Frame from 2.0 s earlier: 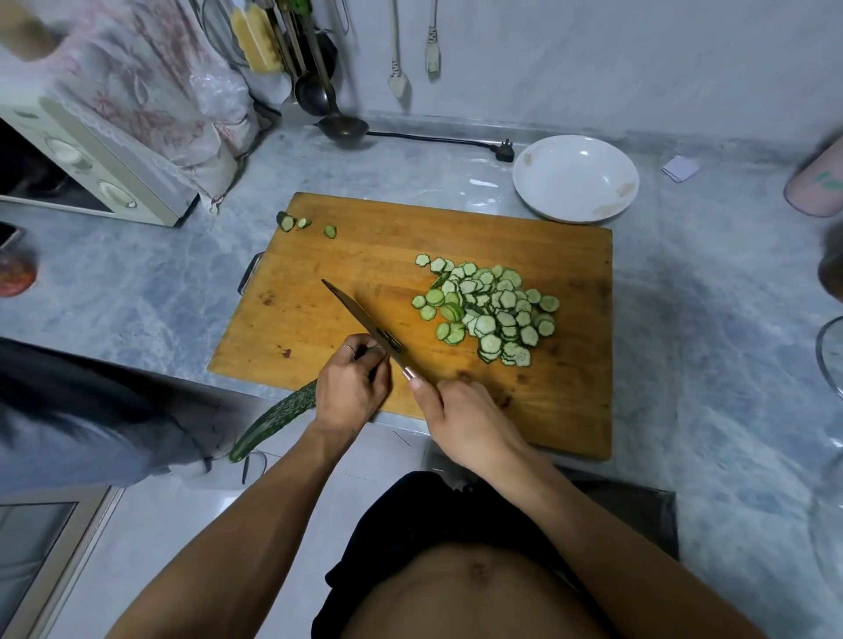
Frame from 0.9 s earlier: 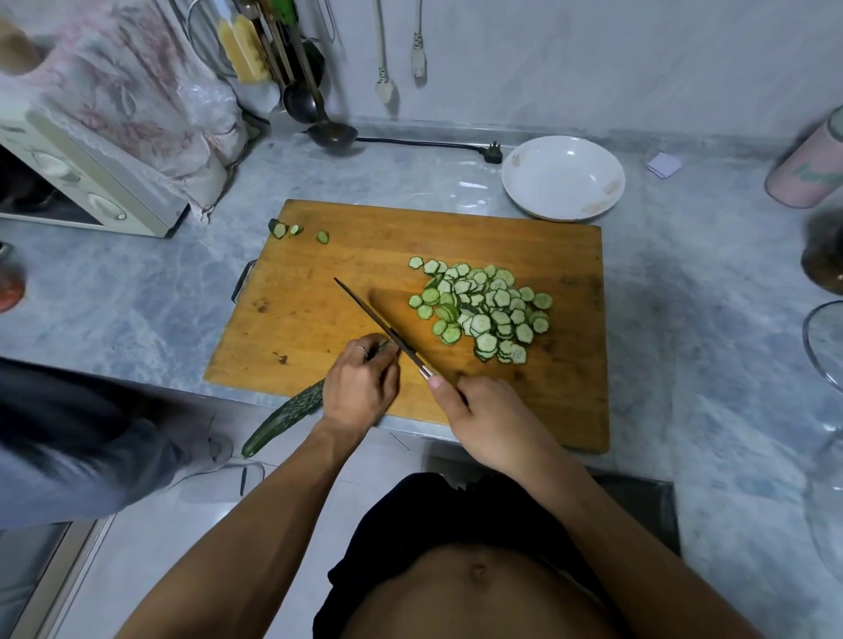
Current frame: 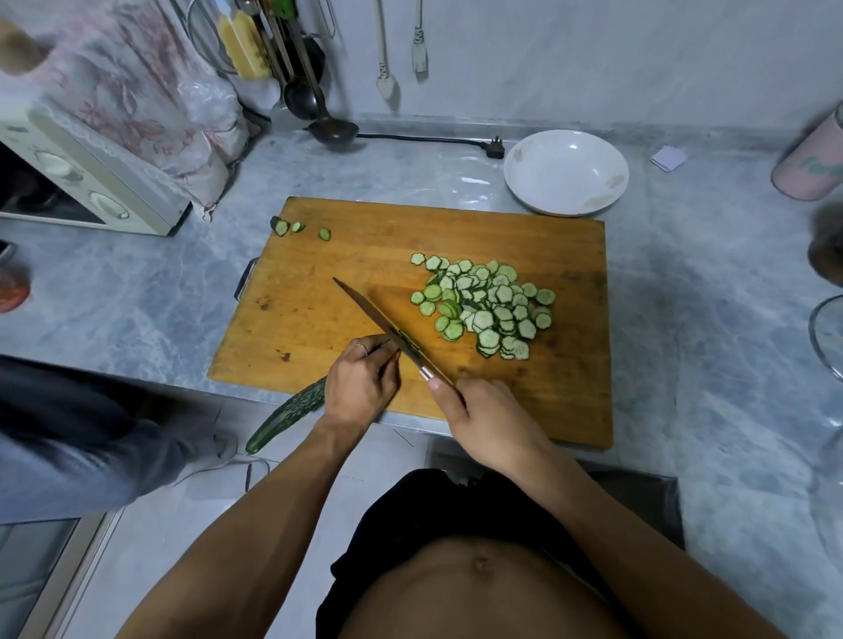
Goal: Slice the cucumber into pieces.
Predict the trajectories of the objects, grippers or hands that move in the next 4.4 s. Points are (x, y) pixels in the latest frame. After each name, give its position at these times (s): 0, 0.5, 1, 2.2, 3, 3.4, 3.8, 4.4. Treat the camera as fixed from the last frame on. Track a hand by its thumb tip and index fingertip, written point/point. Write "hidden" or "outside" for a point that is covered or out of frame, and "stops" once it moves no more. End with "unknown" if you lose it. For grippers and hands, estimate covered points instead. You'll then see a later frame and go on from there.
right hand: (431, 374)/(453, 412) (431, 378)/(452, 418) (423, 365)/(445, 405) (417, 365)/(438, 406) (436, 362)/(471, 405) (429, 380)/(462, 423) (428, 383)/(460, 426) (421, 364)/(447, 410)

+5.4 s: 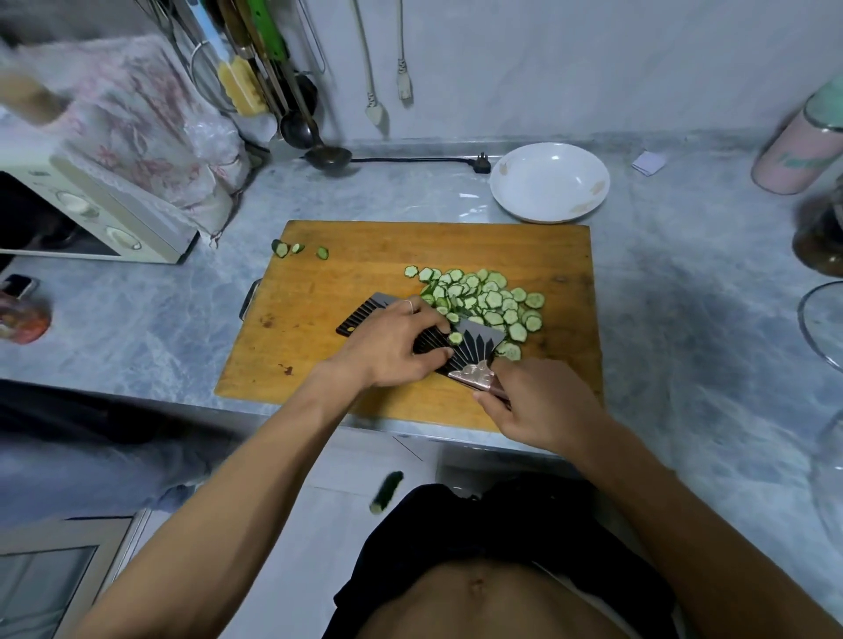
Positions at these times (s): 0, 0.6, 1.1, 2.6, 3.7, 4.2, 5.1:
kitchen cleaver: (450, 348) (455, 362) (466, 363) (445, 539) (402, 581) (342, 528) (367, 293)
long green cucumber: (386, 491) (386, 491) (386, 491) (386, 491) (268, 634) (105, 599) (252, 298)
left hand: (450, 350)/(446, 330) (452, 331)/(463, 325) (410, 320)/(437, 301) (416, 550)/(417, 553) (334, 577)/(334, 575) (231, 505)/(237, 507) (344, 311)/(343, 298)
right hand: (472, 387)/(494, 378) (478, 400)/(501, 392) (489, 410)/(520, 414) (462, 564)/(477, 579) (432, 632)/outside (384, 625)/outside (396, 350)/(412, 364)

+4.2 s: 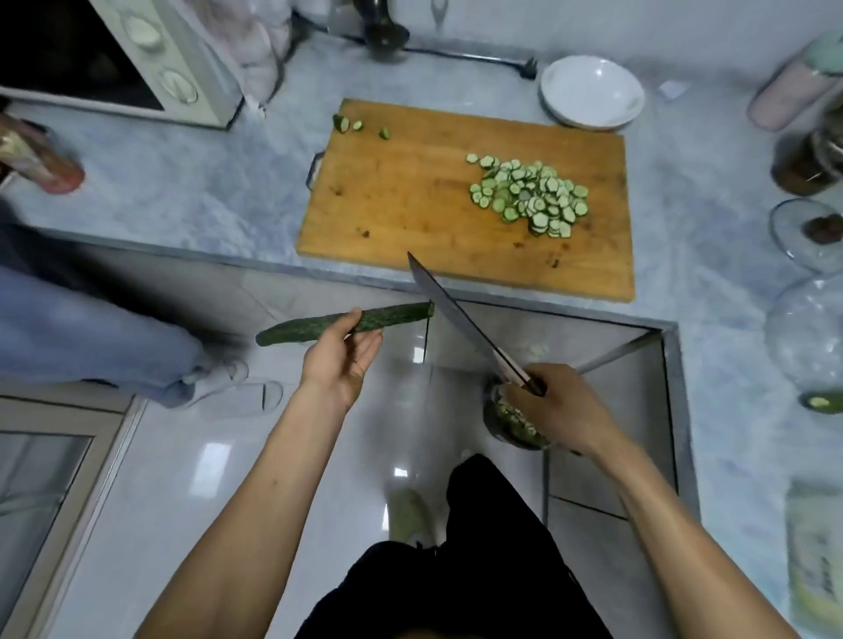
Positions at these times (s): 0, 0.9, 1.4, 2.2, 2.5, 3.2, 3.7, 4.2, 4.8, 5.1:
kitchen cleaver: (468, 324) (463, 156) (463, 157) (458, 153) (461, 150) (448, 155) (474, 165) (466, 172) (491, 166) (480, 171)
long green cucumber: (345, 323) (373, 169) (417, 168) (381, 206) (382, 208) (379, 214) (393, 223) (394, 231) stops
left hand: (365, 312)/(366, 317) (424, 179)/(422, 169) (420, 177)/(425, 167) (435, 192)/(430, 194) (435, 193)/(429, 196) (429, 200)/(429, 197) (442, 213)/(443, 207) stops
right hand: (505, 385)/(534, 406) (487, 208)/(506, 217) (483, 199)/(497, 223) (489, 183)/(502, 216) (493, 180)/(507, 212) (475, 185)/(486, 217) (506, 200)/(520, 233) (494, 206)/(505, 240) (518, 199)/(525, 239) (510, 207)/(526, 238)

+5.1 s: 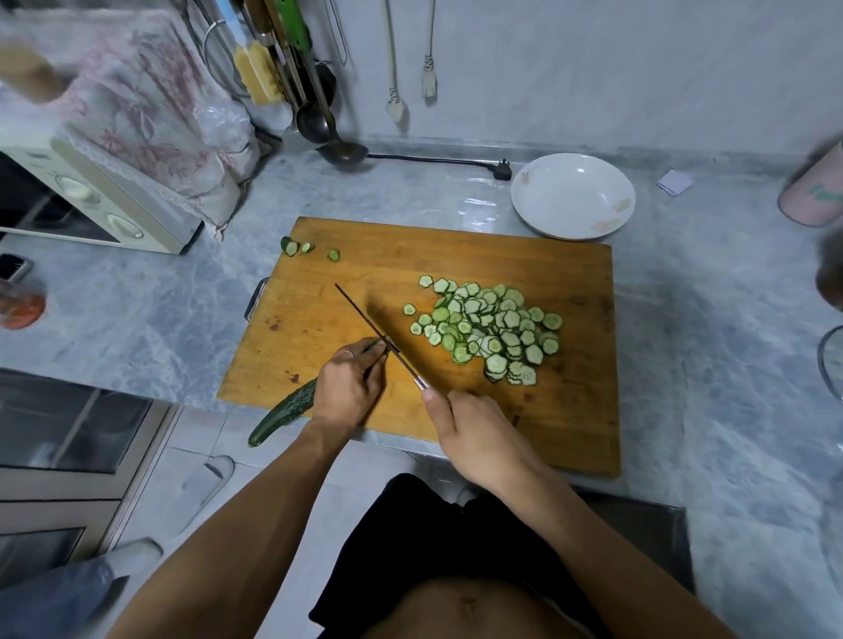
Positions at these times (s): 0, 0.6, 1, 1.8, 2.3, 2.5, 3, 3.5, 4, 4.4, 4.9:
kitchen cleaver: (387, 343) (387, 328) (387, 346) (390, 337) (395, 346) (392, 338) (416, 332) (393, 351) (384, 343) (423, 327) (388, 353)
right hand: (425, 387)/(447, 426) (416, 369)/(432, 411) (424, 387)/(440, 425) (420, 377)/(439, 422) (428, 388)/(445, 426) (420, 378)/(437, 420) (445, 373)/(455, 421) (432, 397)/(449, 434) (414, 384)/(433, 421) (453, 372)/(462, 420) (426, 399)/(445, 435)

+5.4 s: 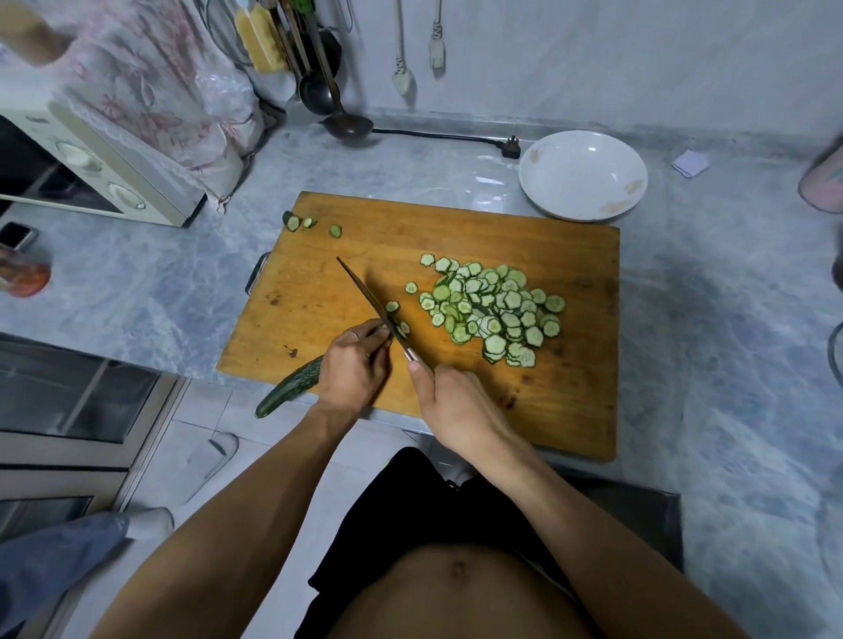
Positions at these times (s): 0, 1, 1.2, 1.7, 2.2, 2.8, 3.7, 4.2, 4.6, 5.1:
kitchen cleaver: (382, 315) (385, 325) (379, 318) (421, 305) (396, 327) (403, 308) (470, 343) (458, 298) (391, 311) (387, 326)
long green cucumber: (314, 370) (313, 372) (313, 372) (322, 369) (322, 371) (322, 370) (299, 382) (328, 366) stops
left hand: (378, 351)/(386, 335) (378, 350)/(386, 342) (376, 353)/(387, 340) (387, 346)/(392, 329) (384, 350)/(393, 335) (387, 347)/(395, 329) (444, 312)/(455, 296) (376, 320)/(384, 309) (375, 352)/(385, 330) (375, 356)/(385, 332)
right hand: (412, 357)/(430, 397) (417, 369)/(438, 410) (408, 359)/(426, 397) (449, 352)/(462, 397) (432, 373)/(450, 411) (435, 351)/(453, 395) (484, 385)/(517, 380) (490, 348)/(521, 384) (429, 355)/(459, 395) (425, 373)/(453, 407)

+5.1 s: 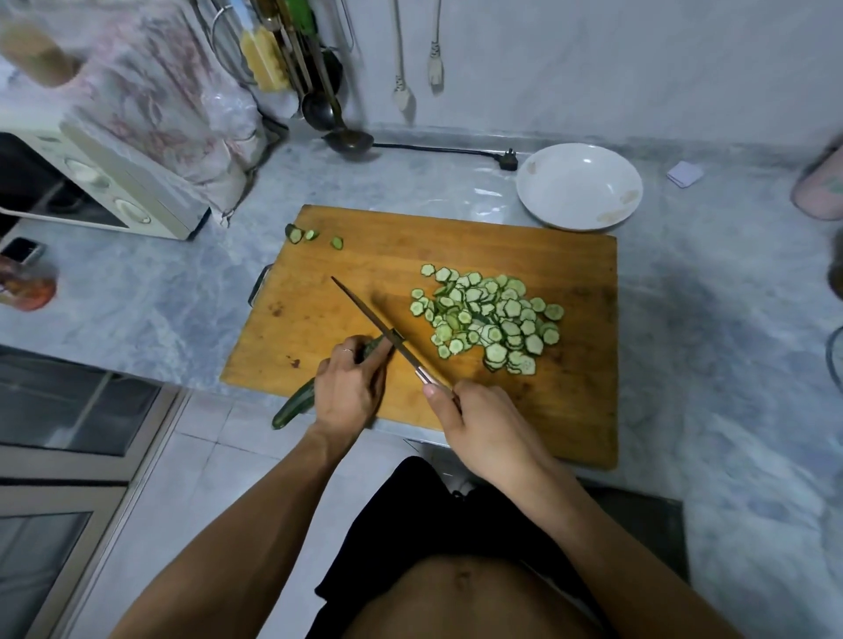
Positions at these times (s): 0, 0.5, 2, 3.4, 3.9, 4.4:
kitchen cleaver: (389, 335) (393, 331) (386, 333) (385, 330) (419, 314) (387, 341)
right hand: (426, 382)/(454, 415) (429, 370)/(450, 413) (419, 373)/(439, 408) (417, 366)/(431, 403) (447, 356)/(460, 400) (422, 382)/(443, 417)

